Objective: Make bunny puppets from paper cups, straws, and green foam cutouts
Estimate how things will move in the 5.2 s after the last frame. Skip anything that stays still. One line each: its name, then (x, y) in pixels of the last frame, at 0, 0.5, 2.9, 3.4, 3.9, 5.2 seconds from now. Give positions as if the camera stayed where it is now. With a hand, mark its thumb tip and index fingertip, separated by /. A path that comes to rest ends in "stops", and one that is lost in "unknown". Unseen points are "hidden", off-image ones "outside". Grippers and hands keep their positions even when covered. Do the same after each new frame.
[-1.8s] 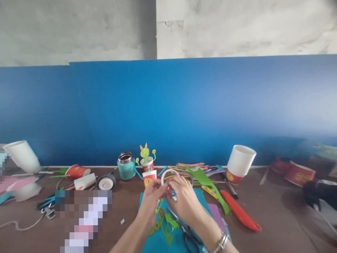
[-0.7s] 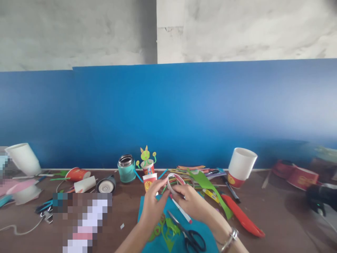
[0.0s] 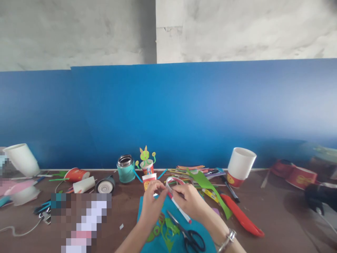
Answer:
white tape roll: (175, 186) (173, 185) (189, 198) stops
red paper cup with blue straws: (150, 181) (150, 181) (167, 192) (173, 199) (175, 200) (176, 213)
left hand: (165, 189)/(165, 193) (167, 188)/(167, 194) (174, 200)/(168, 185) (180, 211)/(175, 189) (178, 210)/(174, 190) (178, 206)/(176, 193)
right hand: (174, 192)/(181, 203) (172, 191)/(183, 200) (183, 179)/(182, 182) (183, 182)/(181, 185) (183, 183)/(183, 187) (179, 195)/(179, 198)

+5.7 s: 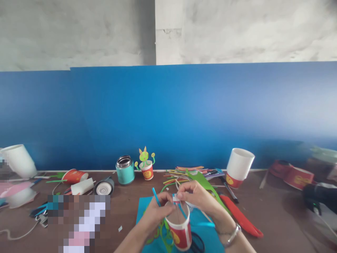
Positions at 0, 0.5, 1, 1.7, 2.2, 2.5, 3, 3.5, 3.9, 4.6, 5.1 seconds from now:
red paper cup with blue straws: (180, 228) (170, 209) (171, 209) (170, 209) (170, 209) (163, 200) (149, 187) (149, 188) (163, 210) (165, 220) (165, 221)
round green foam face: hidden hidden hidden hidden hidden (149, 232) (149, 232) (152, 238) (169, 180) (168, 187) (168, 187)
left hand: (177, 205)/(171, 206) (165, 194)/(167, 194) (165, 196)/(168, 198) (165, 195)/(168, 199) (165, 194)/(167, 197) (159, 187)/(160, 188) (146, 175)/(146, 175) (148, 176)/(149, 174) (163, 190)/(163, 188) (168, 200)/(170, 193) (168, 201)/(171, 193)
right hand: (176, 192)/(177, 200) (174, 190)/(172, 196) (173, 191)/(170, 197) (173, 193)/(171, 201) (174, 192)/(171, 195) (186, 183)/(184, 187) (158, 227)/(150, 222) (158, 231)/(150, 233) (172, 177)/(170, 177) (174, 185)/(171, 183) (173, 187)/(173, 186)

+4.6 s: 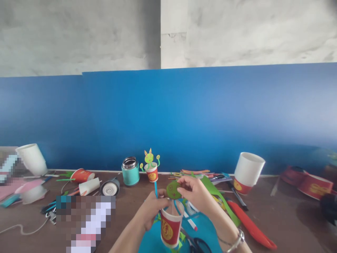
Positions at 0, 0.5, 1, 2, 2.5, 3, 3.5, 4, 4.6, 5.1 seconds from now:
white tape roll: (192, 207) (192, 207) (192, 207) (192, 207) (192, 207) (192, 207) (198, 202) (193, 191) (175, 182) (171, 185)
red paper cup with blue straws: (171, 225) (171, 226) (171, 228) (171, 222) (174, 224) (169, 196) (152, 186) (152, 186) (152, 182) (152, 182)
round green foam face: (174, 190) (174, 190) (172, 192) (173, 189) (174, 194) (171, 172) (150, 168) stops
left hand: (174, 204)/(176, 197) (174, 205)/(176, 197) (178, 202)/(179, 195) (174, 195)/(169, 200) (177, 200)/(173, 199) (176, 206)/(172, 190) (159, 188)/(153, 184) (143, 181)/(140, 181) (172, 198)/(175, 182) (167, 189)/(169, 192)
right hand: (179, 189)/(177, 187) (179, 191)/(178, 190) (178, 192)/(177, 192) (175, 196)/(174, 198) (174, 202)/(175, 204) (183, 174)/(179, 173) (192, 194)/(193, 198) (194, 197)/(191, 197) (174, 187)/(172, 189) (174, 190)/(170, 194)

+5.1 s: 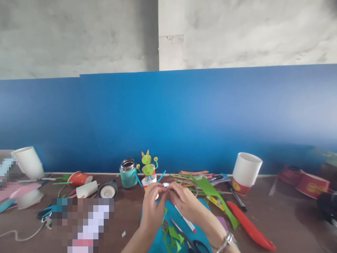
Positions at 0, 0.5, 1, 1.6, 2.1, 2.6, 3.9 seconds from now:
white tape roll: (168, 186) hidden hidden (197, 201) stops
left hand: (165, 191)/(168, 194) (164, 191)/(167, 194) (161, 185)/(160, 187) (163, 186)/(161, 186) (163, 186)/(162, 187) (165, 187)/(161, 185) (169, 188)/(169, 196)
right hand: (172, 191)/(169, 195) (169, 191)/(170, 198) (189, 201)/(185, 199) (171, 213)/(168, 210) (168, 213)/(166, 213) (176, 196)/(173, 200) (171, 187)/(172, 190)

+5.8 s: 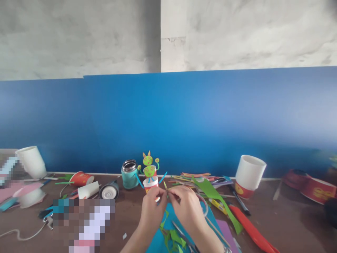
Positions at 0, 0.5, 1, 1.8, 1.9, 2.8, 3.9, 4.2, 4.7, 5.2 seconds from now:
red paper cup with blue straws: (151, 186) (151, 186) (151, 186) (151, 186) (151, 186) (153, 191) (165, 205) (165, 205) (166, 205) (164, 199)
round green foam face: (150, 171) (150, 171) (150, 171) (150, 171) (150, 171) (150, 171) (168, 182) (168, 183) (168, 185) (161, 182)
small green foam ear: (166, 187) (164, 188) (165, 187) (172, 192) (172, 194) (176, 186) (165, 174) (165, 175) (164, 174) hidden
left hand: (166, 192)/(168, 198) (167, 190)/(169, 198) (166, 192)/(167, 201) (165, 190)/(165, 198) (164, 189)/(165, 198) (146, 172)/(146, 168) (161, 181)/(164, 179) (161, 181)/(164, 179) (162, 180)/(164, 181) (158, 178)/(159, 180)
right hand: (172, 193)/(168, 200) (171, 192)/(166, 197) (171, 194)/(166, 199) (176, 191)/(174, 195) (179, 191)/(178, 199) (178, 187)/(178, 189) (167, 173)/(166, 173) (166, 176)/(165, 175) (167, 178)/(162, 174) (163, 174)/(158, 165)

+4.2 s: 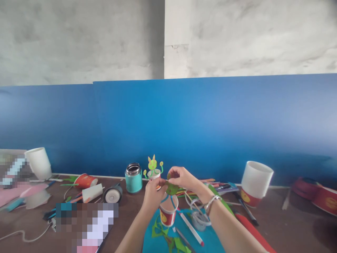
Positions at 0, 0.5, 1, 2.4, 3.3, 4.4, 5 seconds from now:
white tape roll: (201, 212) (201, 212) (201, 212) (201, 212) (197, 208) (178, 200) hidden
red paper cup with blue straws: (168, 211) (170, 211) (167, 204) (167, 192) stops
round green foam face: (172, 188) (172, 190) (165, 186) hidden hidden hidden hidden
small green foam ear: hidden hidden hidden hidden (170, 219) (168, 205) (169, 204)
left hand: (164, 186)/(167, 184) (166, 185)/(168, 186) (161, 182)/(162, 185) (158, 184)/(162, 177) (174, 209)/(170, 209) (173, 205)/(174, 206) (167, 203)/(169, 205)
right hand: (170, 181)/(169, 179) (171, 182)/(166, 179) (167, 178)/(162, 169) (172, 237)/(164, 230) (204, 220)/(197, 217) (178, 203)/(177, 213) (173, 203)/(173, 212)

